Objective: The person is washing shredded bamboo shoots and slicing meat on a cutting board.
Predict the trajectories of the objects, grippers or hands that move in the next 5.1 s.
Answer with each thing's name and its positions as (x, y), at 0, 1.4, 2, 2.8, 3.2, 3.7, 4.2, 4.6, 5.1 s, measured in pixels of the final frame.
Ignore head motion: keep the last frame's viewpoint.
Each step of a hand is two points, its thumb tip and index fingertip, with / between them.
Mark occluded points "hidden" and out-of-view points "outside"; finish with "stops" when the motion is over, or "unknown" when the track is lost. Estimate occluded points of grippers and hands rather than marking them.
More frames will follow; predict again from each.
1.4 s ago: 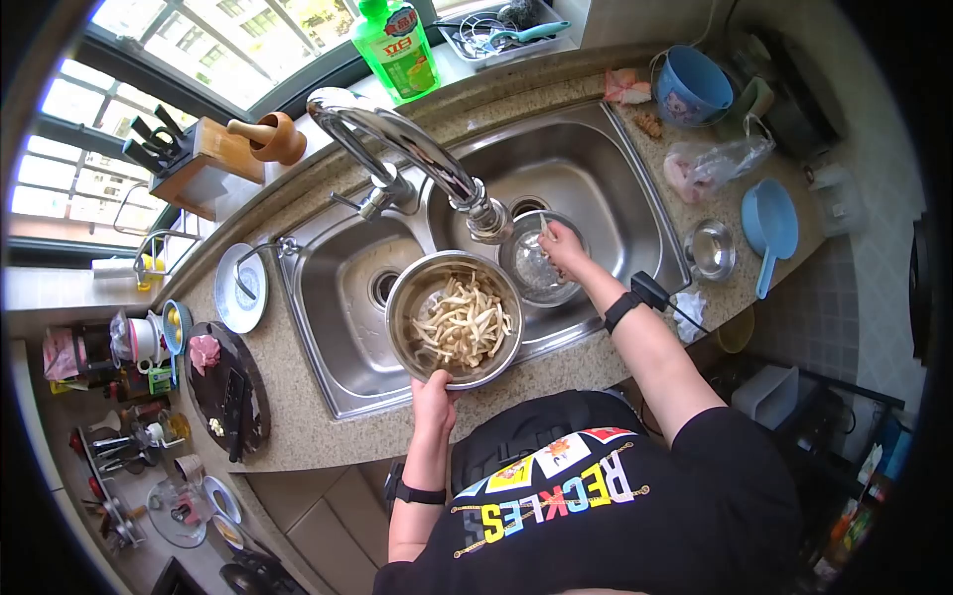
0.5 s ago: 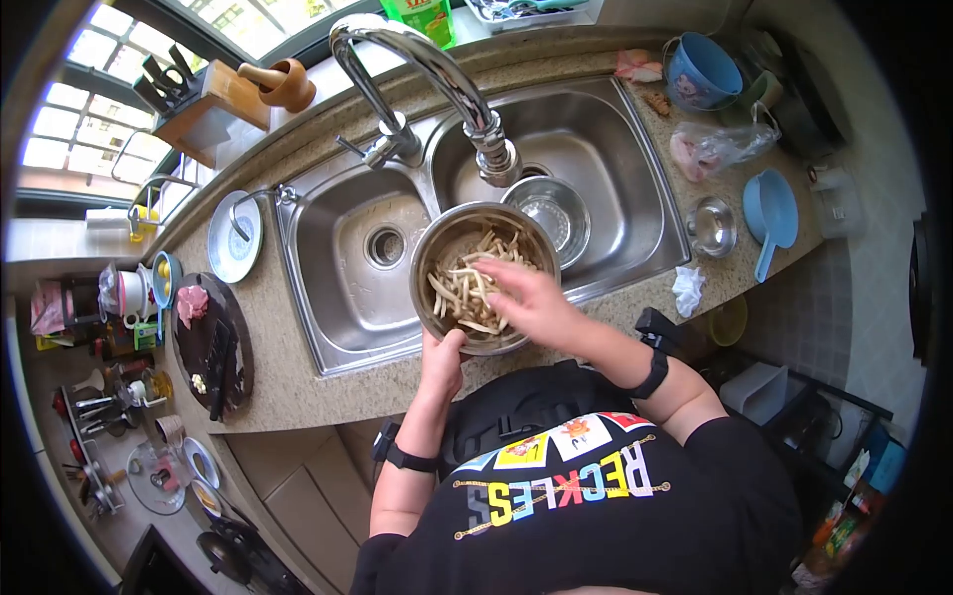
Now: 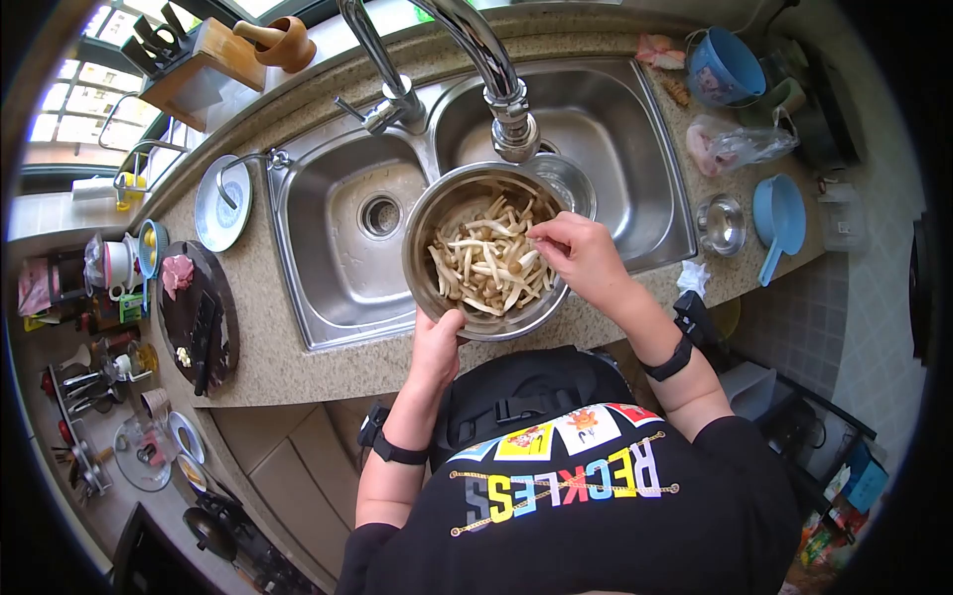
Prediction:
large steel bowl of pale vegetable strips: (488, 251) (487, 249) (474, 249) (443, 240) (442, 234) (450, 243) (472, 259) (480, 259) (458, 250)
left hand: (460, 311)/(453, 273) (461, 310)/(453, 273) (452, 307)/(446, 275) (426, 293)/(417, 268) (426, 287)/(418, 264) (432, 303)/(422, 271) (453, 320)/(446, 283) (460, 321)/(455, 284) (444, 312)/(439, 281)
right hand: (540, 241)/(535, 233) (551, 219)/(536, 210) (567, 188)/(561, 176) (520, 201)/(523, 185) (530, 183)/(527, 187) (561, 191)/(561, 190) (515, 243)/(497, 228) (521, 237)/(516, 223) (541, 181)/(536, 175)

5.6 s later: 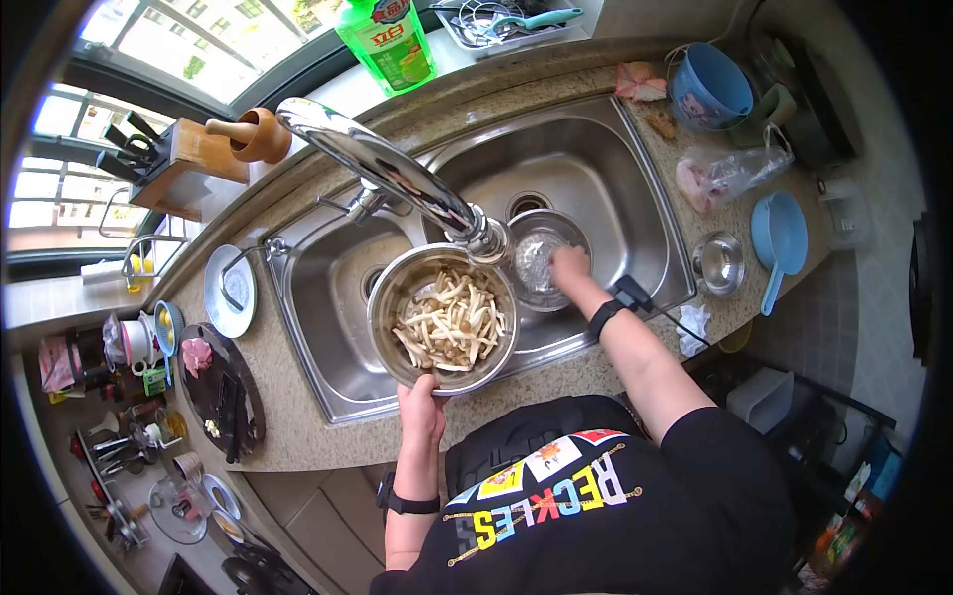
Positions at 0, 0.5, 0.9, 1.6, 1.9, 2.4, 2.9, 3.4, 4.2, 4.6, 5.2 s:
large steel bowl of pale vegetable strips: (444, 320) (429, 329) (425, 337) (404, 367) (407, 367) (405, 376) (406, 375) (402, 387) (417, 351) (452, 344) (440, 337)
medium steel bowl: (542, 260) (536, 261) (572, 258) (600, 213) (602, 233) (570, 253) (540, 269) (550, 260) (544, 263) stops
left hand: (435, 376)/(425, 349) (424, 385)/(411, 357) (420, 394)/(409, 366) (409, 421)/(393, 390) (410, 423)/(398, 392) (410, 432)/(397, 398) (410, 433)/(402, 405) (407, 443)/(400, 423) (422, 410)/(392, 373) (445, 403)/(395, 362) (435, 398)/(388, 359)
right hand: (555, 264)/(553, 258) (568, 275)/(568, 262) (612, 244)/(601, 218) (650, 226)/(634, 190) (641, 231)/(618, 200) (618, 241)/(586, 219) (586, 260)/(560, 229) (583, 269)/(588, 245) (435, 385)/(433, 331) (416, 364)/(435, 300) (405, 368)/(422, 298)

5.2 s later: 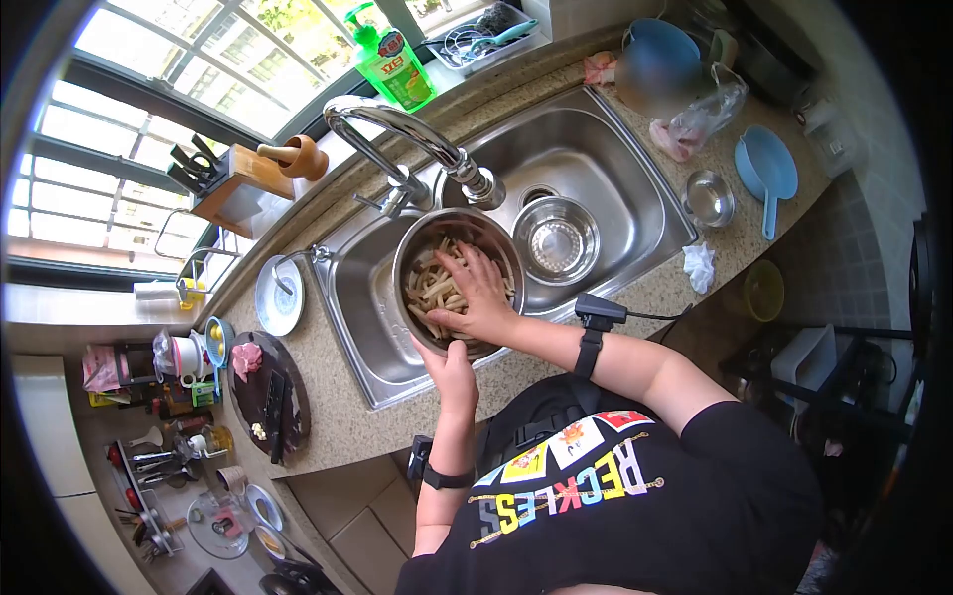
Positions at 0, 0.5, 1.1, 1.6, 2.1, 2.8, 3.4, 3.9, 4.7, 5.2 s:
large steel bowl of pale vegetable strips: (459, 283) (452, 282) (443, 286) (442, 288) (446, 285) (442, 283) (440, 280) stops
left hand: (459, 340)/(417, 307) (458, 340)/(415, 313) (453, 339)/(411, 316) (456, 343)/(423, 318) (457, 342)/(416, 318) (449, 347)/(396, 321) (448, 345)/(392, 317) stops
right hand: (431, 313)/(440, 249) (434, 313)/(462, 241) (425, 330)/(441, 252) (430, 327)/(448, 241) (427, 333)/(448, 244) (416, 330)/(432, 247) (416, 326)/(426, 246) (416, 322)/(426, 243) (413, 325)/(416, 252) (411, 322)/(416, 247)

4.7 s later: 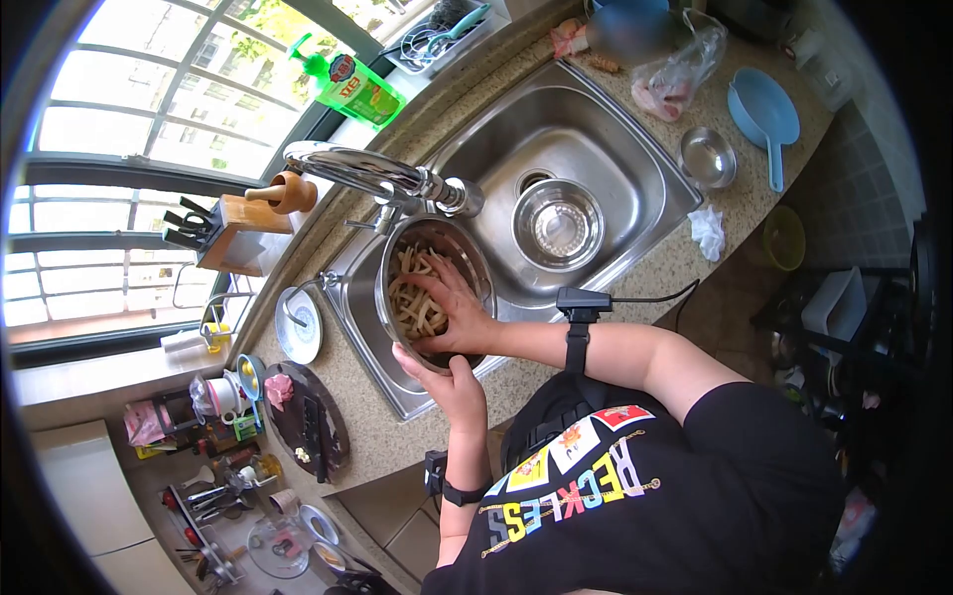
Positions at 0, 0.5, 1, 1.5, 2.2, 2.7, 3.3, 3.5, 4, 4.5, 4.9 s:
large steel bowl of pale vegetable strips: (435, 293) (432, 291) (432, 290) (437, 291) (464, 326) (522, 315) (704, 226) (764, 190) (786, 161) (770, 139) (768, 142)
blue plastic water ladle: (764, 113) (764, 113) (764, 113) (764, 113) (764, 113) (764, 113) (764, 113) (769, 104) (797, 95) stops
left hand: (453, 356)/(393, 337) (452, 360)/(390, 337) (452, 358)/(390, 336) (458, 357)/(399, 336) (468, 378)/(459, 348) (500, 369)/(502, 334) (677, 285)/(671, 254) (740, 238)/(730, 212) (770, 180)/(763, 174) (764, 160)/(754, 156) (730, 213)/(739, 218)
right hand: (417, 343)/(405, 273) (413, 341)/(403, 269) (414, 338)/(407, 267) (419, 335)/(416, 268) (466, 364)/(452, 310) (562, 319)/(553, 307) (780, 179)/(783, 174) (788, 162)/(782, 163) (822, 147)/(815, 143) (824, 167)/(825, 157) (823, 154)/(815, 147)

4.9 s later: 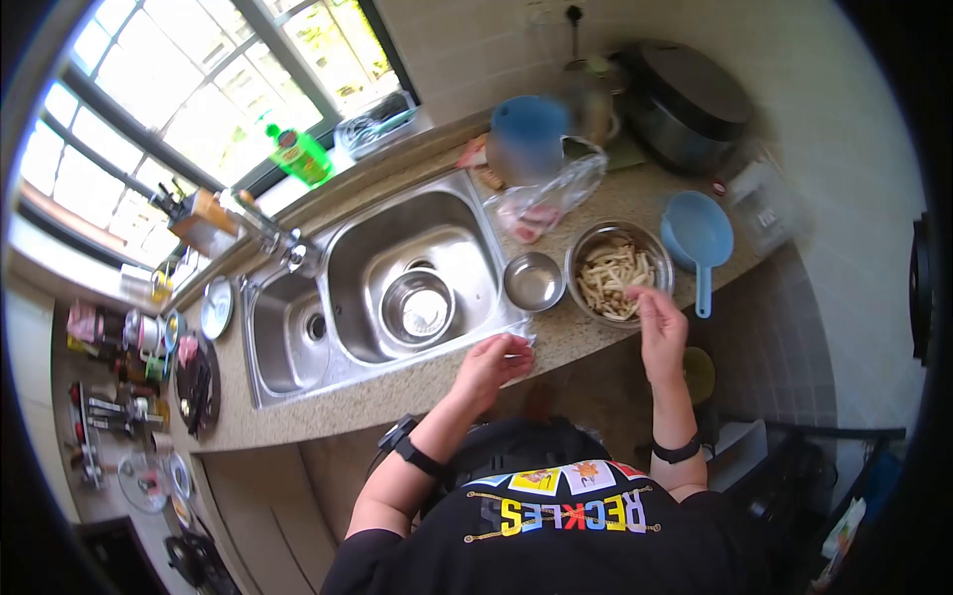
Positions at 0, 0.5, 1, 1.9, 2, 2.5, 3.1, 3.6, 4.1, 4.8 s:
crumpled white cloth: (520, 336) (509, 345) (473, 353) (298, 409) (327, 383) (353, 371) stops
left hand: (508, 334)/(522, 341) (348, 418)/(353, 407) (288, 484)/(290, 474) (241, 481)/(243, 474) (236, 466)/(238, 460) (206, 417)/(209, 412) (182, 424)/(184, 418) (190, 407)/(193, 401) (210, 358)/(214, 350) (242, 336)/(250, 328)
right hand: (639, 295)/(632, 287) (484, 367)/(482, 349) (439, 373)/(444, 353) (303, 416)/(287, 410) (328, 393)/(314, 385) (353, 380)/(340, 365) (261, 396)/(261, 388) (247, 391)/(248, 374) (257, 269)/(275, 239) (342, 260)/(339, 258)

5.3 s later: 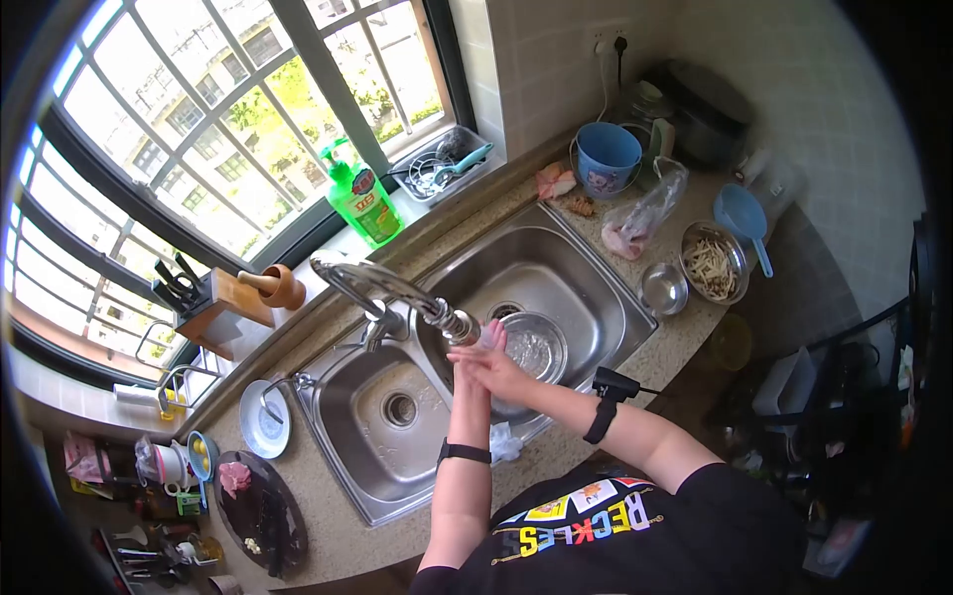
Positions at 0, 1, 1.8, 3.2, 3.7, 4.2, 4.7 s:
black-handled cleaver: (274, 528) (274, 528) (274, 528) (274, 522) (271, 523) (307, 537) (287, 509)
piece of raw pink meat: (234, 477) (234, 477) (234, 477) (234, 477) (234, 477) (237, 475) (232, 511)
left hand: (455, 329)/(476, 316) (377, 335)/(359, 336) (478, 408)/(456, 380) (279, 593)/(273, 587) (231, 521)/(228, 515) (233, 471)/(228, 464) (231, 504)/(229, 500)
right hand: (461, 361)/(450, 357) (519, 348)/(511, 347) (516, 384)/(508, 371) (270, 569)/(266, 557) (273, 561)/(278, 558) (305, 577)/(308, 578) (288, 555)/(289, 554)

